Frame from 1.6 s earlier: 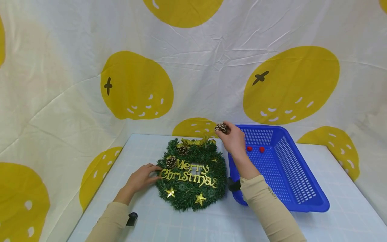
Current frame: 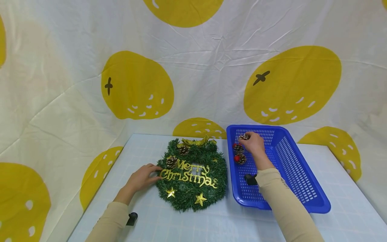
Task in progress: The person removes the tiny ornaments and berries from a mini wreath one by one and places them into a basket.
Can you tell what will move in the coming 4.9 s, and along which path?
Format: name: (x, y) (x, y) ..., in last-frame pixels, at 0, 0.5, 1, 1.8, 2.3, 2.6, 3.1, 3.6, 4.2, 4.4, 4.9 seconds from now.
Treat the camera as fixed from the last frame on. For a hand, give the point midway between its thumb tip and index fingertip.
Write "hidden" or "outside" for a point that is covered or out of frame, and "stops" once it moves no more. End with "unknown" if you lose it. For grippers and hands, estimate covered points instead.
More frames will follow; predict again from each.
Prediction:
white-tipped pine cone: (244, 138) hidden hidden (253, 154) stops
right hand: (244, 138) (244, 135) (233, 126) (204, 129) (190, 139) (181, 148) (172, 159) (169, 163) stops

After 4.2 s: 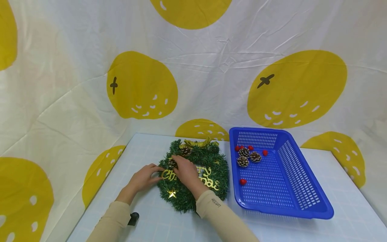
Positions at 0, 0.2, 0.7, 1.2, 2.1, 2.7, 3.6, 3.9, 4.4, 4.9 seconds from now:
white-tipped pine cone: (173, 163) (173, 163) (173, 163) (177, 160) (189, 143) (201, 136) (234, 128) (241, 130) (247, 137) (249, 141)
right hand: (171, 164) (171, 164) (171, 165) (173, 160) (185, 142) (197, 136) (233, 125) (240, 128) (247, 136) (249, 141)

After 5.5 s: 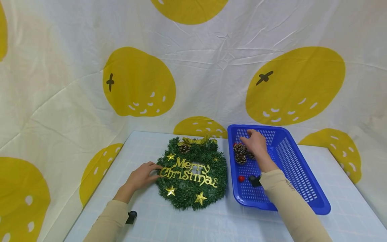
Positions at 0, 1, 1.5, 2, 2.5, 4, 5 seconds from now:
white-tipped pine cone: (184, 148) (184, 148) (184, 148) (184, 148) (184, 148) (185, 149) (189, 141)
right hand: (246, 134) (218, 125) (204, 129) (191, 137) (180, 143) (183, 151) (186, 140)

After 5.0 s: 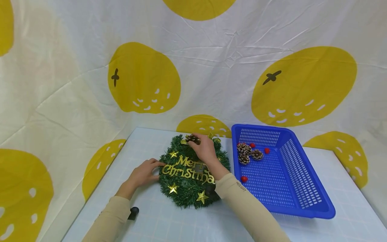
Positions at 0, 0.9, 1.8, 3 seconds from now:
white-tipped pine cone: (193, 139) (227, 130) (259, 140) (262, 145)
right hand: (190, 138) (228, 129) (257, 138) (263, 143)

